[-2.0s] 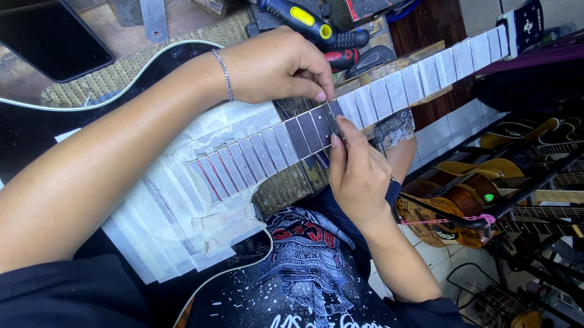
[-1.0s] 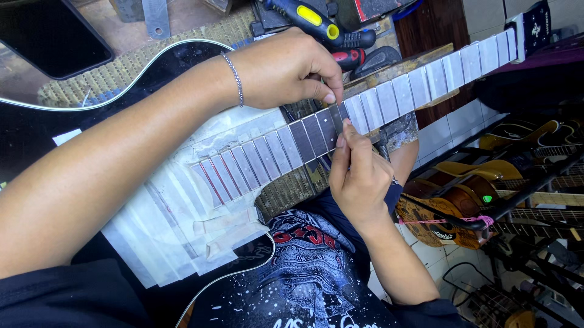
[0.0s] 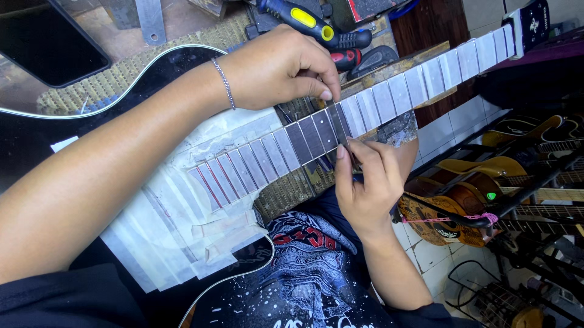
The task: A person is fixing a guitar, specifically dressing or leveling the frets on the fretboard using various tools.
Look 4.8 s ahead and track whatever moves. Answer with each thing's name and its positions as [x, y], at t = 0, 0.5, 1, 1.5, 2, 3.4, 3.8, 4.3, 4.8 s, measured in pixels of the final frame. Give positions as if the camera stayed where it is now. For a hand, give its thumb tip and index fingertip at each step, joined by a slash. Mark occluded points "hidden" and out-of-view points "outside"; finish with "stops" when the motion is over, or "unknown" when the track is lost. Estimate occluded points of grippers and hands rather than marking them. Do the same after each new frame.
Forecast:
flat gray metal file: [339, 130] [336, 130] [337, 130] [338, 131] [338, 133] [334, 142] [341, 138] stops
left hand: [332, 95]/[336, 100] [328, 96]/[333, 102] [333, 117]/[327, 119] [336, 117]/[331, 118] [335, 121]/[331, 122] [331, 129]/[331, 128] [337, 121]/[334, 124] [340, 120]/[336, 124] [337, 114]/[338, 118]
right hand: [343, 148]/[347, 142] [342, 150]/[344, 144] [345, 150]/[345, 148] [343, 151]/[345, 144] [341, 154]/[342, 147] [338, 159]/[340, 153] [343, 155]/[344, 149] [341, 154]/[340, 153] [341, 152]/[342, 147]

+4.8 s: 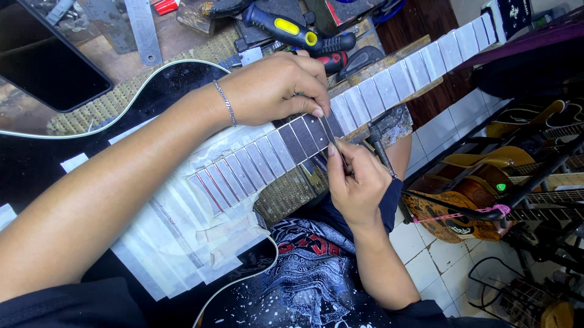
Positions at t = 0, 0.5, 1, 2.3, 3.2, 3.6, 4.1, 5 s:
flat gray metal file: [328, 132] [329, 127] [329, 128] [325, 127] [327, 128] [330, 135] [368, 121] [354, 129]
left hand: [324, 111]/[326, 115] [325, 108]/[323, 112] [324, 108]/[322, 112] [320, 105]/[322, 110] [320, 112]/[320, 114] [323, 126]/[325, 123] [331, 150]/[328, 75] [318, 86]/[326, 88]
right hand: [333, 147]/[333, 143] [333, 144]/[333, 142] [332, 143]/[330, 142] [330, 141]/[332, 141] [332, 143]/[333, 142] [333, 151]/[333, 155] [367, 148]/[365, 135] [364, 150]/[365, 125]

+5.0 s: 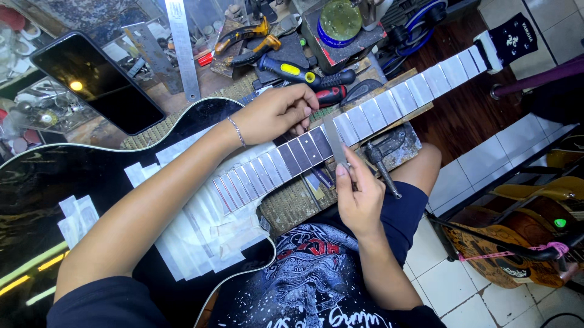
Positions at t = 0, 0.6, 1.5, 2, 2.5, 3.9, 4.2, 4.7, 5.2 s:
flat gray metal file: [337, 149] [333, 152] [331, 143] [343, 165] [362, 163] [331, 145] [330, 145] [338, 161] [328, 141]
left hand: [307, 115]/[315, 116] [317, 126]/[313, 128] [302, 122]/[315, 125] [301, 125]/[318, 125] [303, 129]/[310, 121] [303, 128]/[310, 127] [302, 126]/[312, 124] [304, 127]/[313, 125] [317, 127]/[325, 122]
right hand: [345, 166]/[346, 146] [338, 167]/[331, 140] [349, 156]/[334, 137] [359, 183]/[346, 157] [376, 177]/[366, 156] [344, 160]/[337, 139] [348, 164]/[336, 137] [359, 186]/[348, 158] [340, 164]/[337, 141]

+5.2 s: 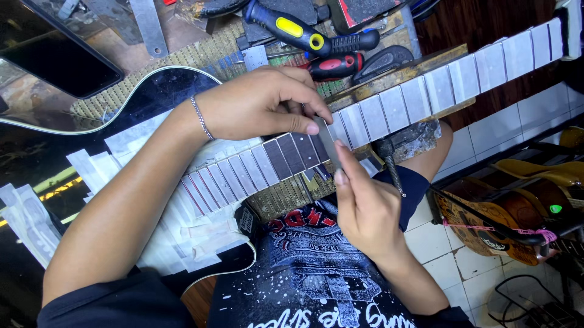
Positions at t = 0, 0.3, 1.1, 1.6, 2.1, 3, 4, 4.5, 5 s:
flat gray metal file: [330, 149] [325, 147] [316, 148] [324, 148] [323, 147] [322, 149] [322, 151] [319, 148] [316, 147]
left hand: [317, 131]/[330, 121] [314, 129]/[319, 127] [312, 126]/[305, 125] [312, 112]/[310, 120] [317, 116]/[306, 120] [312, 116]/[304, 124] [314, 123]/[315, 122] [309, 114]/[314, 119] [306, 114]/[310, 121]
right hand: [341, 176]/[342, 148] [326, 169]/[331, 142] [323, 164]/[325, 142] [329, 164]/[335, 136] [329, 165]/[330, 136] [330, 166]/[329, 137] [327, 177]/[334, 149] [324, 173]/[330, 145] [324, 172]/[326, 146]

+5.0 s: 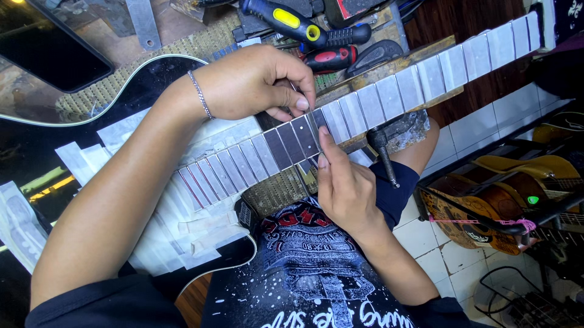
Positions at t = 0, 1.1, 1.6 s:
flat gray metal file: [316, 135] [324, 139] [331, 154]
left hand: [306, 102]/[310, 109] [312, 113]/[313, 114] [324, 133]/[326, 130]
right hand: [323, 161]/[325, 134] [329, 164]/[336, 135] [333, 171]/[336, 137]

